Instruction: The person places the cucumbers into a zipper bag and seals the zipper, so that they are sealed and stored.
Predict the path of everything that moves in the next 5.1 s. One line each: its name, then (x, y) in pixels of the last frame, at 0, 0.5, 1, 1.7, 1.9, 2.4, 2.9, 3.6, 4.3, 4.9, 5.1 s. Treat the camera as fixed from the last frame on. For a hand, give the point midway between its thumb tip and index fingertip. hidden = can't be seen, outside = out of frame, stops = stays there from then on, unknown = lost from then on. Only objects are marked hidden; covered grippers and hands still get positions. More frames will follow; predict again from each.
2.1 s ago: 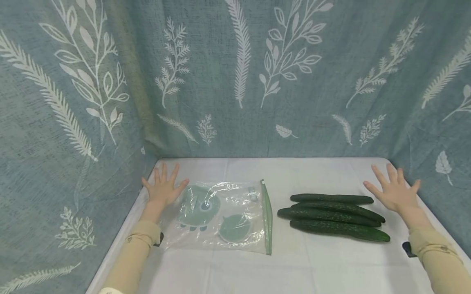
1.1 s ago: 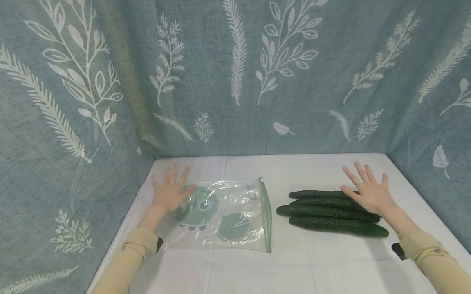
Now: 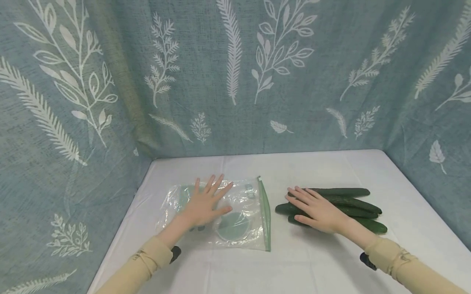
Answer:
left hand: (223, 194) (241, 209) (250, 216) (250, 220) (249, 222) (247, 220) (244, 214) stops
right hand: (279, 206) (268, 223) (259, 227) (255, 229) (254, 229) (254, 229) (254, 228) (255, 228) (272, 217) (313, 208) (323, 210)

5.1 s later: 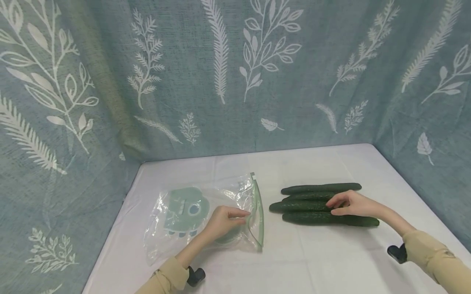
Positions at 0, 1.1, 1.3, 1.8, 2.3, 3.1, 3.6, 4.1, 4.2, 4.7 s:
thick dark green cucumber: (330, 218) (330, 221) (331, 221) (331, 221) (330, 220) (323, 215) (319, 215) (308, 217) (306, 217) (298, 218)
right hand: (316, 207) (326, 220) (329, 222) (328, 222) (328, 220) (321, 214) (316, 215) (306, 215) (304, 215) (293, 216)

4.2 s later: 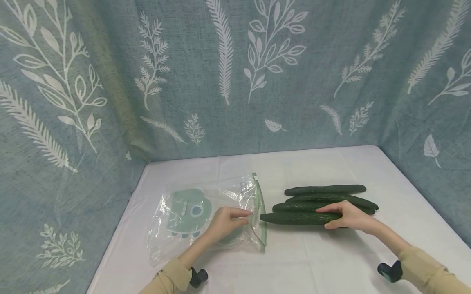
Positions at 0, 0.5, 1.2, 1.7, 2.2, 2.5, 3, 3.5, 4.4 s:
thick dark green cucumber: (310, 218) (301, 219) (281, 222) (266, 223) (253, 225) (246, 225) (237, 225) (229, 228) (220, 237)
right hand: (308, 216) (297, 217) (278, 220) (264, 221) (252, 222) (246, 221) (239, 223) (231, 223) (230, 215)

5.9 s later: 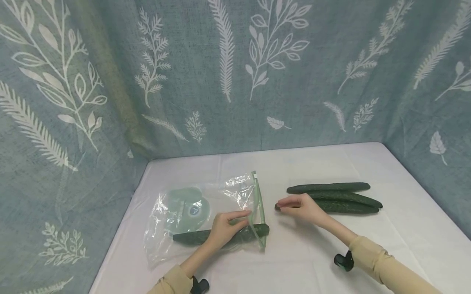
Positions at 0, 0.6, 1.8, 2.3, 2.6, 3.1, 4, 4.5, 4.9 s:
long dark green cucumber: (329, 206) (329, 206) (329, 206) (325, 206) (325, 212) (324, 213) (323, 212) (323, 211) (320, 210)
right hand: (269, 205) (286, 204) (323, 201) (338, 204) (337, 208) (337, 213) (337, 212) (338, 210) (336, 209)

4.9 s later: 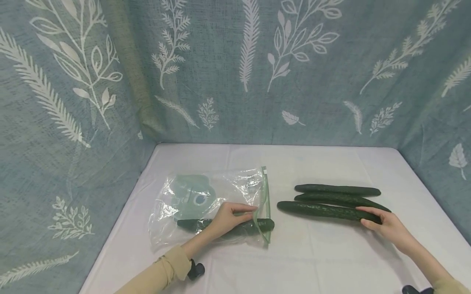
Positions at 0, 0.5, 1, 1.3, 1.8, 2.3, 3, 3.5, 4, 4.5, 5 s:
long dark green cucumber: (330, 212) (322, 208) (313, 209) (302, 209) (289, 210) (274, 211) (260, 210) (251, 210) (242, 209) (233, 210) (228, 210)
left hand: (246, 211) (246, 210) (245, 210) (245, 209) (246, 209) (246, 207) (246, 206) (247, 204) (248, 203) stops
right hand: (344, 212) (337, 209) (326, 207) (318, 207) (307, 206) (291, 205) (276, 206) (267, 205) (258, 203) (249, 203) (246, 203)

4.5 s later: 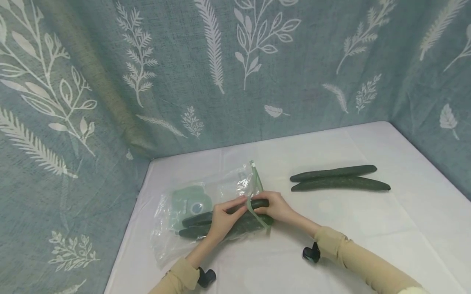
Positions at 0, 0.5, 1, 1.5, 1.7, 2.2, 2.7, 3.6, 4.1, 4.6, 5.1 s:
long dark green cucumber: (227, 212) (221, 213) (212, 219) stops
right hand: (243, 203) (240, 202) (232, 205) (231, 206) (232, 207) (237, 204) (250, 200) (286, 188) (304, 183) (319, 178) (337, 178)

